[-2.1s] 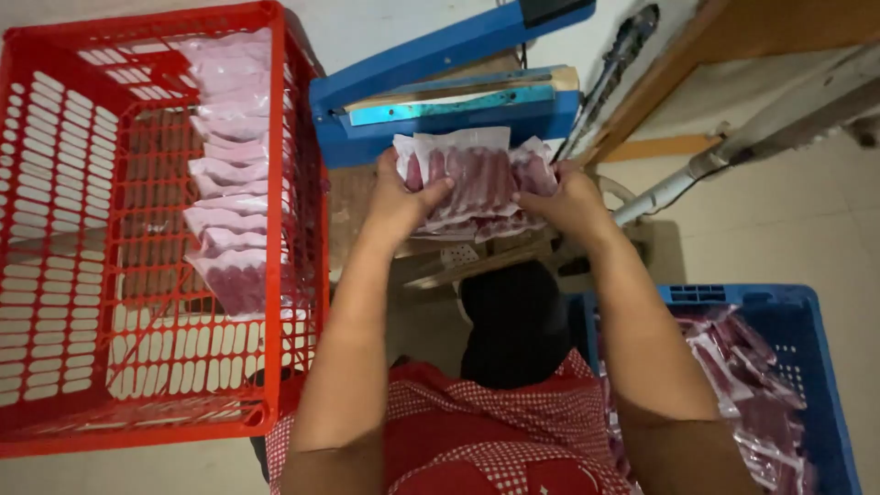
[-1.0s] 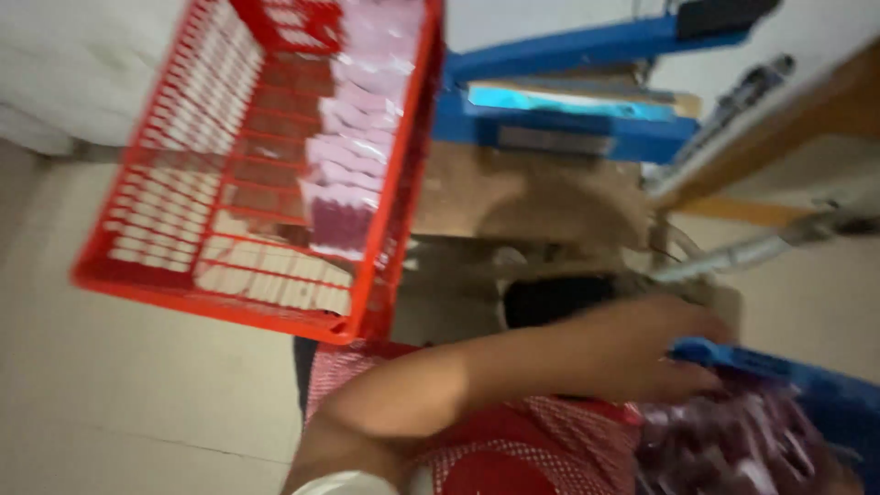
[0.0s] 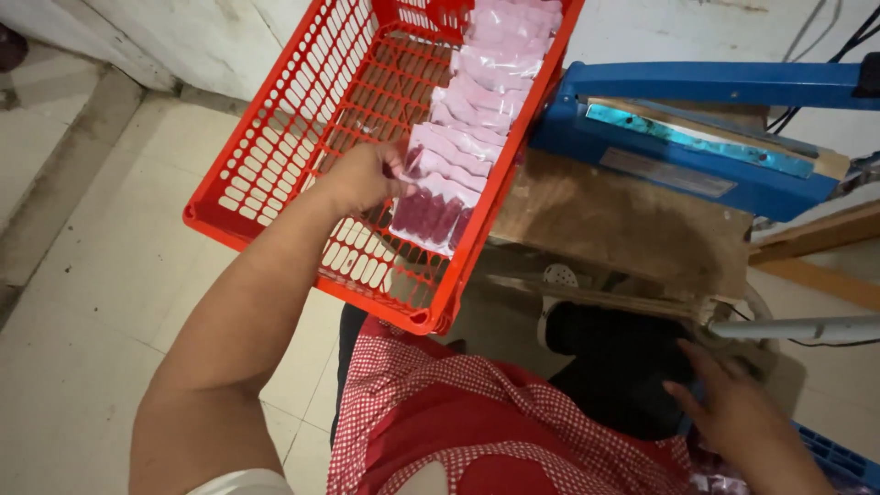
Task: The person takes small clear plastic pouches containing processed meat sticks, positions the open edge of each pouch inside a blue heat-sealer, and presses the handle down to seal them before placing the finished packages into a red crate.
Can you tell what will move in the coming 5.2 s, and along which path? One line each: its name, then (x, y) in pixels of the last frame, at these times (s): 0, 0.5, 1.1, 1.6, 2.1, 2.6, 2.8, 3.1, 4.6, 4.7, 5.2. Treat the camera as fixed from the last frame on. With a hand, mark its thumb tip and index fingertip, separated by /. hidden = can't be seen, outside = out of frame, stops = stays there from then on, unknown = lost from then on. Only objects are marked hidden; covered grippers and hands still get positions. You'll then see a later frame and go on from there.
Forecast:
clear pouch of meat sticks: (432, 213) (430, 142) (624, 227) (696, 214) (698, 181) (707, 149) (713, 145) (727, 144) (711, 151) stops
blue heat-sealer lever with black grip: (743, 84) (743, 84) (743, 84) (743, 84) (743, 84) (743, 84) (743, 84) (792, 75) (772, 79) (773, 78) (731, 95)
left hand: (415, 195)/(397, 182) (376, 111)/(357, 119) (549, 189)/(502, 147) (696, 243)/(677, 209) (678, 188)/(662, 188) (696, 152)/(675, 152) (699, 149)/(676, 148) (711, 156)/(691, 149) (689, 165)/(675, 158) stops
right hand: (671, 384)/(684, 341) (586, 294)/(587, 217) (700, 170)/(677, 164) (793, 173)/(780, 163) (756, 144)/(752, 146) (805, 117)/(792, 134) outside outside outside outside (872, 98)/outside

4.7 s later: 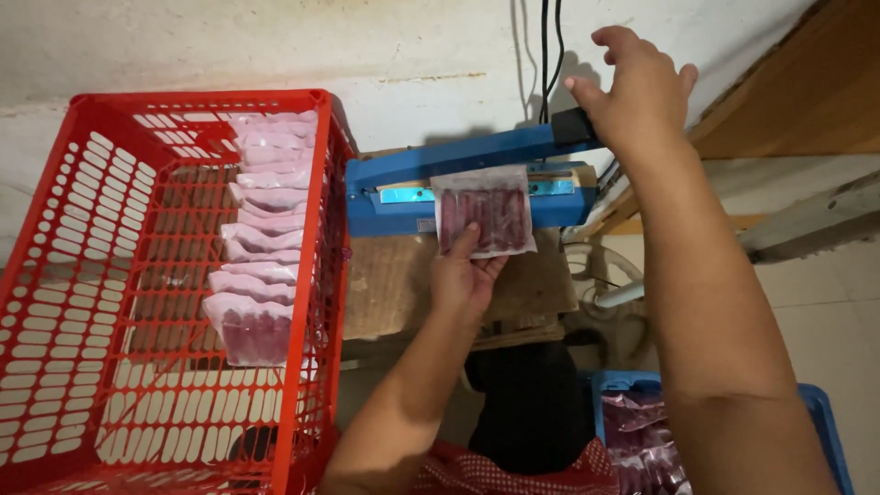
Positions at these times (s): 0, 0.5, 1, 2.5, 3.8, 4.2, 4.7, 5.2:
clear pouch of meat sticks: (484, 213) (485, 216) (484, 216) (460, 264) (480, 263) stops
clear pouch of meat sticks: (252, 331) (252, 331) (252, 331) (252, 331) (183, 338) (315, 353) (376, 365) (455, 296)
blue heat-sealer lever with black grip: (491, 150) (477, 167) (479, 166) (499, 142) stops
left hand: (476, 226)/(471, 218) (476, 227)/(469, 217) (475, 226)/(470, 220) (463, 309)/(444, 289) (119, 329)/(97, 336) (261, 345)/(224, 337) (283, 357)/(295, 344) (456, 336)/(429, 298)
right hand: (573, 80)/(598, 42) (580, 130)/(579, 82) (581, 136)/(572, 87) (488, 267)/(498, 240) (355, 325)/(350, 266) (360, 286)/(364, 286) (418, 290)/(417, 295) (508, 247)/(506, 247)

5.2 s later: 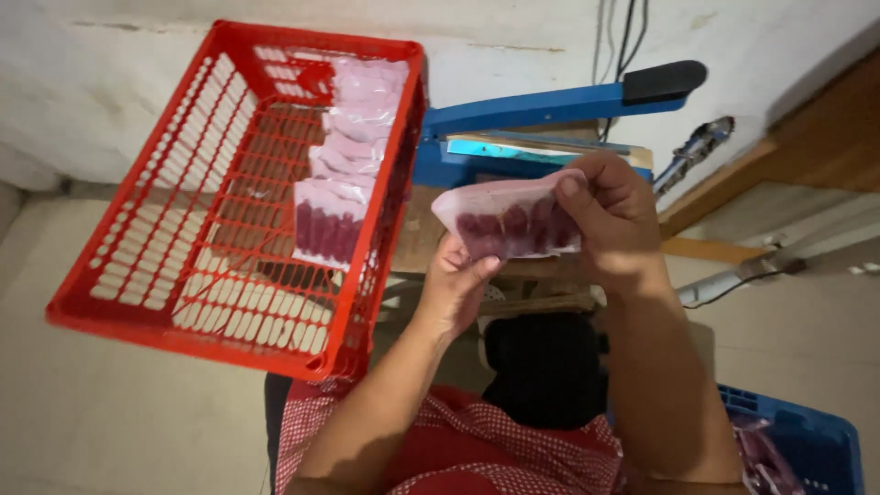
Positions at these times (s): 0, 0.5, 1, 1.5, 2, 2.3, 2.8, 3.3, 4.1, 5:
clear pouch of meat sticks: (512, 220) (551, 197) (553, 159) (557, 156) (556, 161) (556, 161) (556, 157) (558, 156) (556, 157) (525, 205)
blue heat-sealer lever with black grip: (567, 104) (567, 104) (567, 104) (567, 104) (554, 123) (548, 130) (562, 109) (544, 129) (553, 121) (572, 105)
left hand: (506, 256)/(486, 222) (525, 212)/(515, 215) (530, 174)/(516, 180) (531, 181)/(522, 178) (528, 185)/(519, 184) (528, 185)/(519, 185) (528, 183)/(520, 182) (527, 188)/(515, 191) (527, 181)/(518, 180) (507, 229)/(470, 196)
right hand: (569, 175)/(566, 179) (593, 166)/(592, 169) (605, 126)/(602, 142) (750, 41)/(748, 40) (648, 89)/(673, 79) (648, 103)/(649, 91) (651, 57)/(686, 31) (639, 103)/(647, 69) (650, 76)/(658, 64) (547, 217)/(563, 211)

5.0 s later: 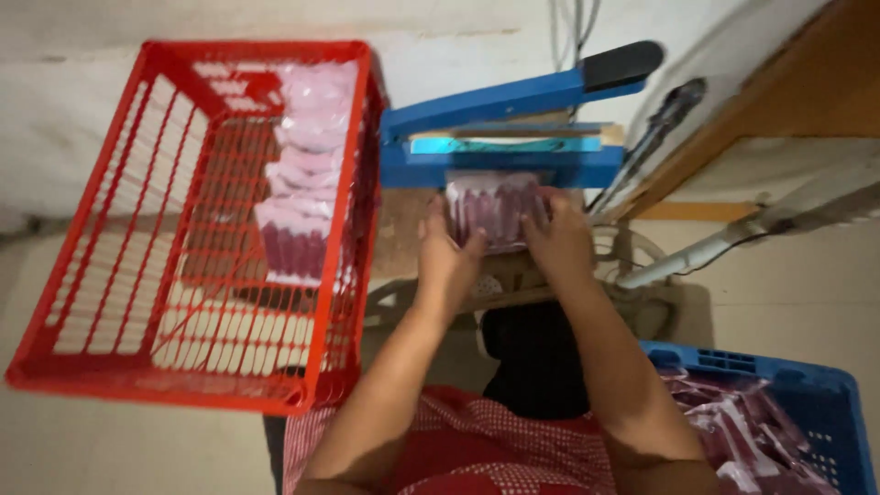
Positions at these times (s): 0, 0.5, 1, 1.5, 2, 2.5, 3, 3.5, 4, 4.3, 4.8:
clear pouch of meat sticks: (492, 210) (530, 227) stops
clear pouch of meat sticks: (293, 245) (293, 245) (295, 254) (320, 203) (424, 224) (515, 226) (519, 179) (515, 159) (514, 165) (513, 174) (514, 173)
blue heat-sealer lever with black grip: (523, 95) (523, 95) (523, 95) (523, 95) (523, 95) (523, 95) (523, 95) (523, 95) (537, 89) (520, 113) (513, 117)
left hand: (482, 230)/(440, 199) (257, 224)/(232, 199) (268, 227)/(253, 234) (226, 180)/(207, 206) (354, 252)/(343, 226) (496, 248)/(486, 242) (498, 179)/(485, 189) (497, 159)/(484, 173) (497, 171)/(490, 172) stops
right hand: (523, 210)/(540, 202) (545, 239)/(557, 222) (528, 250)/(533, 230) (376, 170)/(335, 175) (427, 189)/(442, 210) (537, 174)/(540, 197) (558, 133)/(563, 146) (611, 104)/(607, 99) (626, 28)/outside (603, 69)/(631, 38) (605, 83)/(605, 60)

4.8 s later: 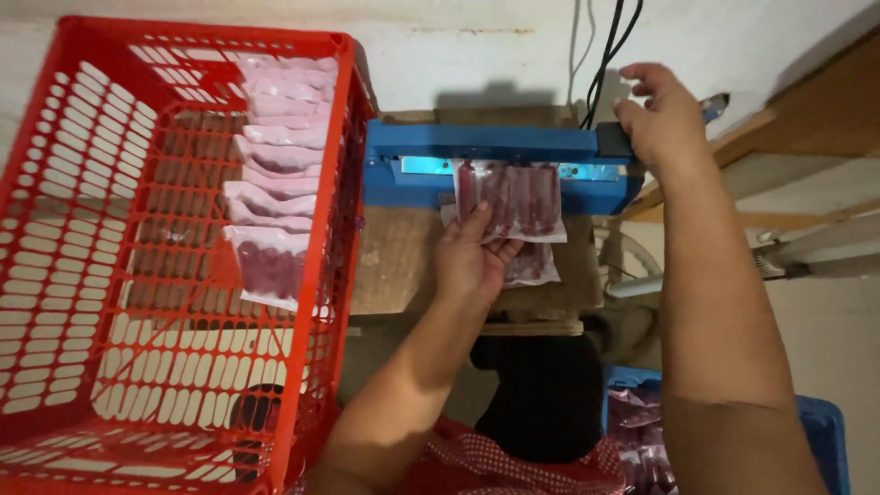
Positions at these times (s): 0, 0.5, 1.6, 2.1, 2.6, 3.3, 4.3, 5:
clear pouch of meat sticks: (509, 199) (506, 193) (509, 194) (512, 183) (498, 237) (530, 258) stops
clear pouch of meat sticks: (268, 267) (268, 267) (268, 267) (268, 267) (268, 267) (277, 271) (405, 290) (493, 266)
blue heat-sealer lever with black grip: (513, 142) (534, 127) (520, 138) (546, 118) stops
left hand: (488, 206)/(481, 202) (488, 205)/(480, 200) (493, 205)/(477, 208) (495, 190)/(485, 194) (502, 329)/(465, 273) (245, 278)/(221, 262) (290, 320)/(283, 351) (454, 328)/(448, 302)
right hand: (620, 104)/(622, 75) (643, 63)/(672, 8) (638, 77)/(635, 72) (562, 191)/(587, 165) (534, 253)/(544, 229) (560, 316)/(567, 287) (401, 332)/(397, 305) (548, 262)/(553, 254)

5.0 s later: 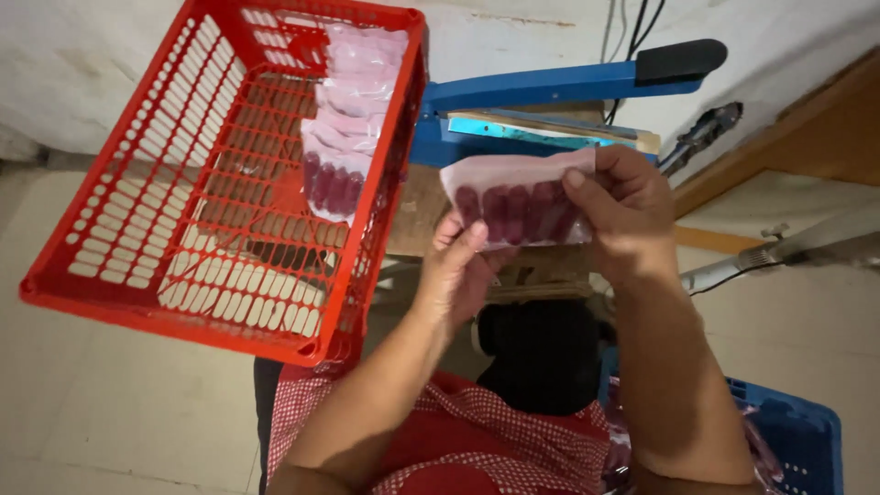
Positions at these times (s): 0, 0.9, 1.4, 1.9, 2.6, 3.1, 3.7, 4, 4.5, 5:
clear pouch of meat sticks: (520, 201) (554, 156) (548, 154) (547, 165) (547, 163) (549, 164) (549, 173) (547, 166) (548, 151) (437, 196)
blue heat-sealer lever with black grip: (577, 83) (577, 83) (577, 83) (558, 99) (549, 105) (564, 92) (549, 112) (550, 109) (577, 75) (577, 75)
left hand: (487, 220)/(483, 205) (544, 147)/(527, 155) (544, 163)/(531, 156) (543, 165)/(530, 155) (542, 163)/(532, 158) (543, 163)/(527, 158) (543, 163)/(529, 161) (538, 160)/(526, 158) (538, 150)/(524, 152) (447, 209)/(437, 214)
right hand: (569, 170)/(574, 165) (608, 115)/(612, 117) (757, 44)/(736, 48) (650, 68)/(680, 46) (652, 71)/(660, 55) (674, 60)/(681, 12) (664, 104)/(638, 65) (668, 81)/(666, 54) (697, 104)/(734, 86) (521, 212)/(538, 180)

